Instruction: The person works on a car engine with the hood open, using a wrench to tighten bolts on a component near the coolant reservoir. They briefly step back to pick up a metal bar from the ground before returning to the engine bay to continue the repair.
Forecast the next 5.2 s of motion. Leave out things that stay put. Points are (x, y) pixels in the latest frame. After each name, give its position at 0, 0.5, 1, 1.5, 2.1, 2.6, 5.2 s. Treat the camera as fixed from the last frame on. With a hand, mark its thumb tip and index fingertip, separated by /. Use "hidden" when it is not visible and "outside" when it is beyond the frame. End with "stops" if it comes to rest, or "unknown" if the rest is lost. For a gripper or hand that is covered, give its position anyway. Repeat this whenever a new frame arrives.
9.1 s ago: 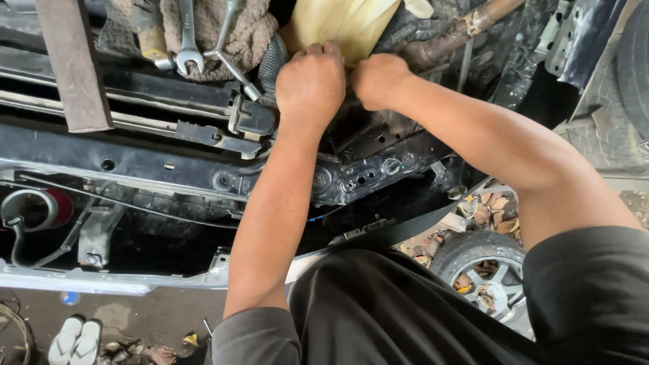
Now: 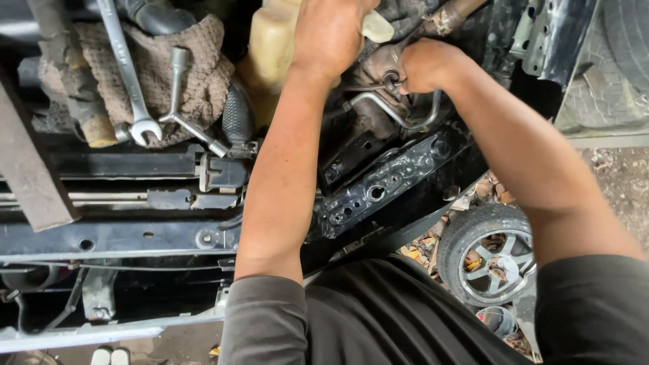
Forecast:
yellowish plastic coolant reservoir: (286, 46) (346, 63) (345, 97) (345, 93) (338, 85) (354, 111) (310, 34)
left hand: (359, 21)/(373, 6) (368, 16)/(376, 4) (357, 149)/(361, 145) (348, 123)/(351, 134) (345, 125)/(352, 119) (351, 200)/(354, 138) (317, 2)/outside
right hand: (403, 95)/(405, 82) (409, 76)/(409, 60) (411, 71)/(407, 65) (407, 66)/(406, 67) (415, 61)/(409, 55) (418, 70)/(415, 70) (414, 72)/(412, 67)

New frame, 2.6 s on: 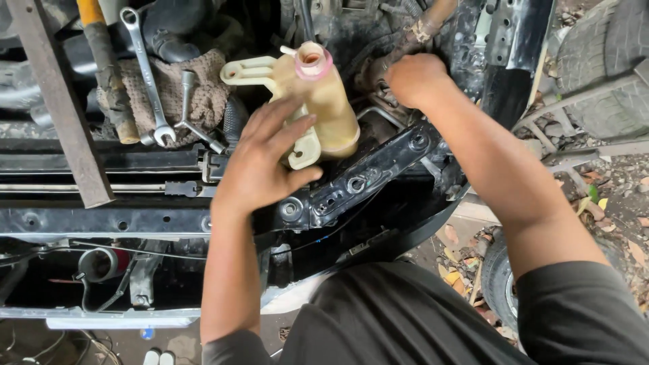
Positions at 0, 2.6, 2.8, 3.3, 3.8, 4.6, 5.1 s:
yellowish plastic coolant reservoir: (318, 103) (293, 53) (281, 55) stops
left hand: (316, 174)/(310, 120) (292, 28)/(282, 28) (354, 99)/(341, 101) (360, 111)/(364, 105) (364, 113)/(362, 107) (341, 110)/(344, 105) (349, 105)/(348, 99)
right hand: (405, 82)/(404, 83) (402, 84)/(402, 80) (404, 84)/(403, 80) (401, 91)/(407, 90) (398, 81)/(401, 77) (404, 79)/(402, 67) (415, 76)/(417, 68)

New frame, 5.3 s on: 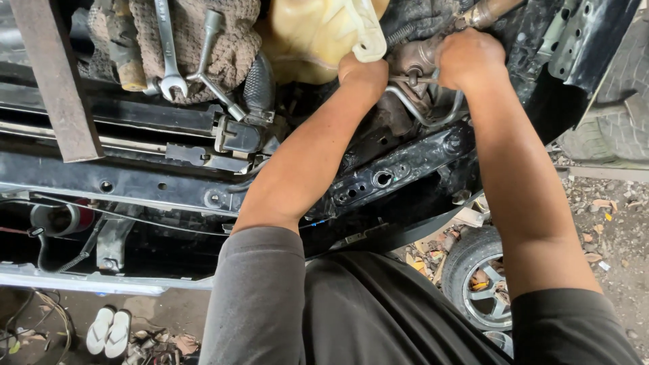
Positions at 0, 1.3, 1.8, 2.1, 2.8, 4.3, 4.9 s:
sliding T-handle socket wrench: (413, 79) (415, 82) (417, 90) (406, 112) (418, 74) (426, 80) (419, 80)
left hand: (372, 72)/(374, 69) (377, 70)/(377, 62) (405, 54)/(413, 10) (450, 53)/(468, 42) (413, 55)/(404, 43) (369, 109)/(373, 102) (377, 96)/(379, 88)
right hand: (447, 72)/(451, 61) (441, 102)/(444, 86) (433, 116)/(431, 107) (416, 134)/(415, 129) (441, 44)/(437, 39) (474, 58)/(473, 61) (451, 67)/(451, 67)

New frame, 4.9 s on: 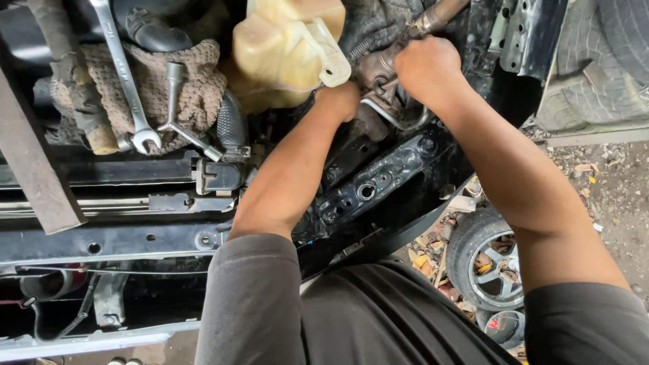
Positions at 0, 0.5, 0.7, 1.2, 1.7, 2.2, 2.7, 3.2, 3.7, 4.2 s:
left hand: (348, 105)/(349, 98) (361, 99)/(363, 95) (363, 98)/(363, 92) (355, 98)/(354, 90) (360, 75)/(358, 67) (372, 61)/(372, 55) (369, 37)/(364, 6) (444, 34)/outside (438, 43)/(442, 39) (452, 44)/(451, 42)
right hand: (413, 70)/(413, 70) (421, 71)/(417, 67) (416, 73)/(405, 73) (412, 78)/(409, 73) (408, 101)/(413, 90) (402, 111)/(411, 101) (397, 119)/(407, 113) (367, 119)/(360, 117) (444, 82)/(441, 76) (384, 143)/(398, 123)

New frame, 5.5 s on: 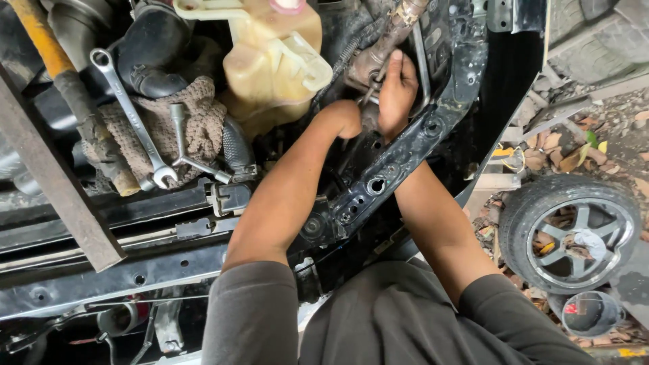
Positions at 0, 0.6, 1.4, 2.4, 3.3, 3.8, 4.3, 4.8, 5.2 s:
left hand: (350, 126)/(348, 123) (335, 99)/(337, 99) (346, 98)/(347, 98) (345, 95)/(348, 95) (340, 83)/(341, 78) (336, 80)/(330, 67) (354, 53)/(336, 65) (367, 50)/(358, 44) (386, 54)/(382, 41)
right hand: (398, 56)/(385, 57) (390, 64)/(386, 67) (406, 65)/(402, 63) (405, 81)/(394, 91) (380, 114)/(375, 105) (382, 98)/(379, 65) (373, 102)/(376, 72) (355, 110)/(375, 86) (356, 121)/(366, 107)

